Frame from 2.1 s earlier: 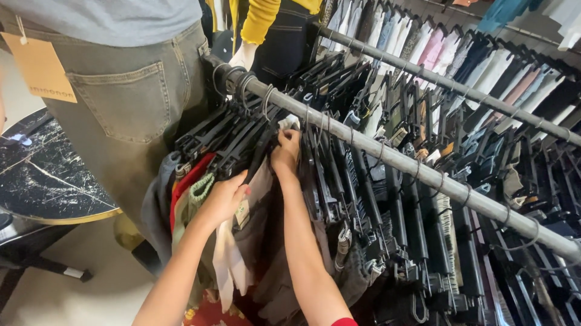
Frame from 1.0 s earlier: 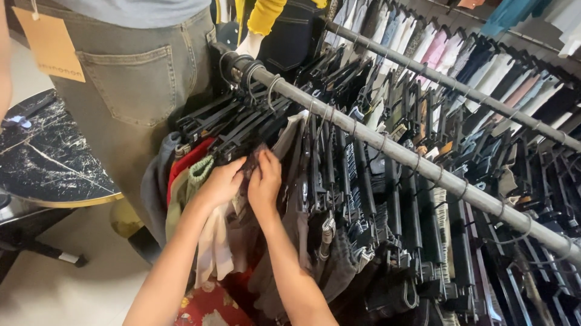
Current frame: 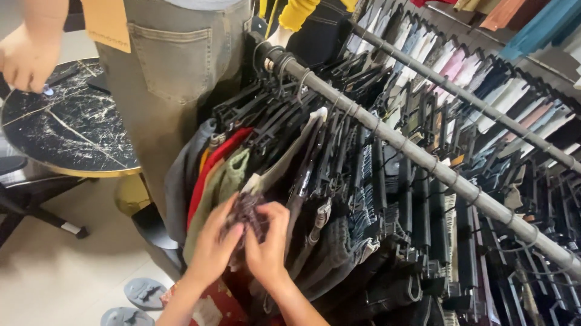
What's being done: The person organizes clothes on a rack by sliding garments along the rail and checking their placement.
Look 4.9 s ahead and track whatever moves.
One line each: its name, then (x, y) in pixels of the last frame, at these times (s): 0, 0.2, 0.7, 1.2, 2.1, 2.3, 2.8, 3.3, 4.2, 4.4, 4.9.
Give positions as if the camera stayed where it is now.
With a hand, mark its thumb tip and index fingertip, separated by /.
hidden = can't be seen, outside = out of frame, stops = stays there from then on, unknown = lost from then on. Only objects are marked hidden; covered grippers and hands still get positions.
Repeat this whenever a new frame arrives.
dark purple patterned cloth: (246, 216) (206, 234) (197, 262) (219, 269) (305, 153) (304, 163) (305, 166) (312, 144) (316, 144) (319, 120) (312, 151)
pale beige garment on black hanger: (272, 177) (272, 177) (237, 216) (261, 216) (269, 218) (269, 223) (268, 225) (269, 219) (274, 221) stops
left hand: (242, 224)/(237, 195) (201, 230)/(204, 216) (188, 251)/(193, 233) (213, 256)/(221, 237) (303, 158)/(304, 149) (301, 170)/(303, 164) (299, 168)/(305, 161) (306, 148)/(310, 139) (314, 150)/(313, 143) (318, 126)/(316, 119) (308, 158)/(310, 149)
right hand: (252, 226)/(258, 210) (198, 274)/(199, 233) (274, 167)/(286, 154) (293, 181)/(302, 162) (306, 197)/(309, 178) (307, 195)/(310, 177) (305, 197)/(309, 180) (302, 195)/(306, 178) (304, 199)/(308, 182) stops

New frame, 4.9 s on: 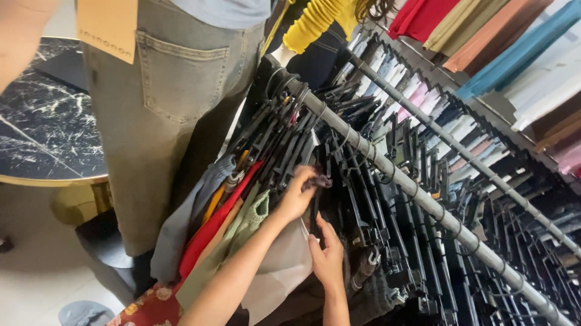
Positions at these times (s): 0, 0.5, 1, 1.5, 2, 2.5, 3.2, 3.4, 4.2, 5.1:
dark purple patterned cloth: (318, 182) (288, 252) (294, 287) (303, 238) (257, 224) (287, 159) (285, 161) (279, 172) (304, 144) (305, 125)
pale beige garment on black hanger: (285, 258) (277, 263) (254, 266) stops
black garment on black hanger: hidden hidden hidden (310, 171) (286, 181) (255, 196) (257, 204) (253, 206) (262, 206) (261, 202)
left hand: (312, 188)/(317, 180) (287, 258)/(288, 240) (291, 286)/(291, 251) (316, 197)/(310, 172) (272, 179)/(285, 151) (260, 173)/(275, 147) (259, 172)/(274, 146) (259, 175)/(274, 147) (261, 174)/(277, 146) (261, 178)/(274, 151)
right hand: (313, 236)/(317, 213) (303, 261)/(313, 237) (277, 309)/(306, 270) (315, 237)/(327, 217) (280, 215)/(286, 205) (286, 154)/(295, 150) (286, 160)/(287, 157) (276, 173)/(278, 168) (310, 146)/(306, 138) (313, 119)/(314, 114)

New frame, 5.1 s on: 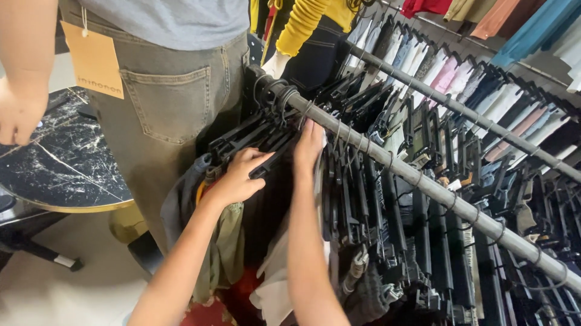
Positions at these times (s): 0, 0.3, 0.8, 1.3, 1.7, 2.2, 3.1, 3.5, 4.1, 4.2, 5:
dark purple patterned cloth: (302, 127) (300, 137) (306, 133) (306, 138) (293, 148) (294, 145) (196, 302) (233, 294) (297, 204) (301, 201) (276, 194)
black garment on black hanger: (265, 208) (261, 211) (270, 209) (274, 204) (269, 210) (271, 210) (277, 228) (279, 237) (321, 233) (322, 229) (312, 224)
olive green shorts on black hanger: (227, 240) (227, 240) (227, 240) (227, 240) (227, 240) (227, 240) (227, 240) (227, 240) (227, 240) (227, 240) (274, 246)
left hand: (263, 185)/(272, 157) (262, 184)/(272, 157) (261, 186)/(272, 158) (262, 185)/(273, 157) (263, 184)/(273, 157) (263, 183)/(272, 153) (181, 290)/(195, 270) (220, 280)/(225, 273) (308, 181)/(312, 179) (309, 181)/(311, 179) (294, 165)/(292, 164)
right hand: (310, 120)/(311, 115) (302, 144)/(313, 132) (307, 141)/(309, 131) (315, 132)/(315, 125) (298, 152)/(300, 142) (302, 151)/(299, 141) (208, 268)/(209, 247) (296, 181)/(296, 167) (328, 198)/(324, 185) (330, 197)/(327, 184) (339, 199)/(337, 185)

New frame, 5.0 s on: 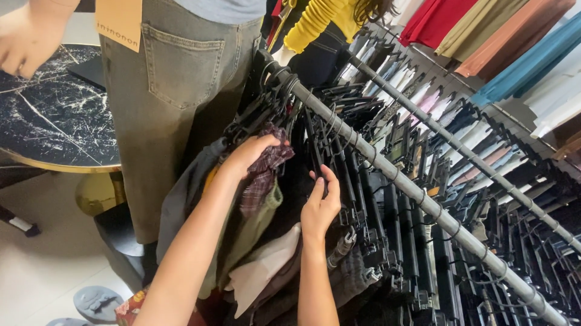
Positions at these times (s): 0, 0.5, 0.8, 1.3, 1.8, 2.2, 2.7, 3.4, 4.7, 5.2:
dark purple patterned cloth: (266, 168) (296, 176) (309, 175) (306, 155) (304, 132) (305, 138) (313, 121) (289, 242) outside outside
black garment on black hanger: (295, 199) (294, 214) (294, 210) (289, 202) (279, 188) (277, 186) (281, 187) (286, 199) (285, 260) (302, 251)
olive green shorts on black hanger: (254, 222) (242, 210) stops
left hand: (288, 141)/(284, 144) (303, 178)/(300, 167) (315, 183)/(312, 175) (306, 160)/(312, 151) (304, 135)/(310, 128) (303, 143)/(309, 135) (313, 123)/(316, 121) (282, 241)/(293, 226) outside outside
right hand: (323, 180)/(323, 167) (331, 192)/(326, 181) (328, 191)/(324, 180) (325, 191)/(322, 180) (318, 191)/(315, 181) (317, 193)/(316, 182) (314, 193)/(314, 182) (318, 195)/(319, 186) (312, 212)/(320, 204) unknown

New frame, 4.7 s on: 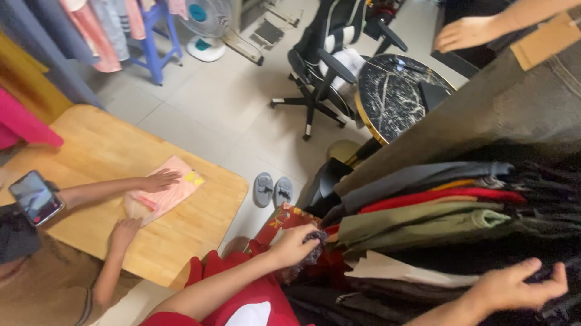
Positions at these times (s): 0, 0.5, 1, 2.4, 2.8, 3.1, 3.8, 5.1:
dark purple patterned cloth: (311, 248) (317, 239) (384, 226) (382, 195) (464, 200) (492, 223) (543, 210) (542, 198)
black garment on black hanger: (463, 256) (492, 262) (525, 268) (554, 162) outside stops
olive green shorts on black hanger: (440, 228) (440, 228) (440, 228) (440, 228) (440, 228) (433, 217) (416, 192) (435, 181)
left hand: (318, 239)/(320, 239) (325, 231)/(325, 230) (392, 222)/(394, 224) (378, 194)/(393, 202) (473, 188)/(482, 188) (512, 197)/(528, 196) (494, 177)/(537, 179) (504, 164)/(547, 174)

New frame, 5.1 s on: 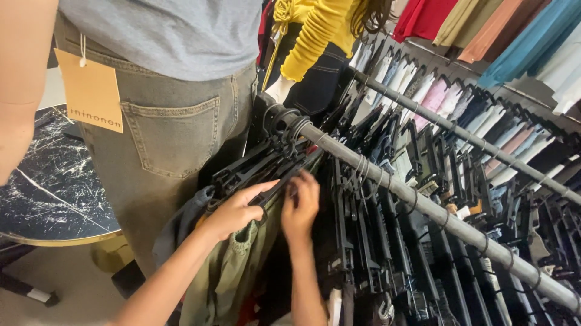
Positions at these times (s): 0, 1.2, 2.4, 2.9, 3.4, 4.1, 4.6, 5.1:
dark purple patterned cloth: (293, 188) (319, 155) (272, 180) (269, 218) (198, 270) (274, 298) (317, 231) (315, 225)
olive green shorts on black hanger: (238, 267) (248, 259) (233, 261) (237, 277) (257, 239) (289, 237) (290, 280) (283, 284)
left hand: (258, 219)/(279, 183) (258, 218)/(279, 187) (258, 210)/(270, 181) (265, 234)/(274, 189) (203, 277)/(203, 238) (271, 280)/(279, 260) (312, 236)/(317, 229) (317, 230)/(313, 227)
right hand: (291, 185)/(291, 179) (311, 151)/(314, 147) (274, 201)/(267, 176) (274, 233)/(264, 216) outside/(207, 266) (306, 229)/(316, 210) (330, 248)/(336, 228) (326, 245)/(334, 226)

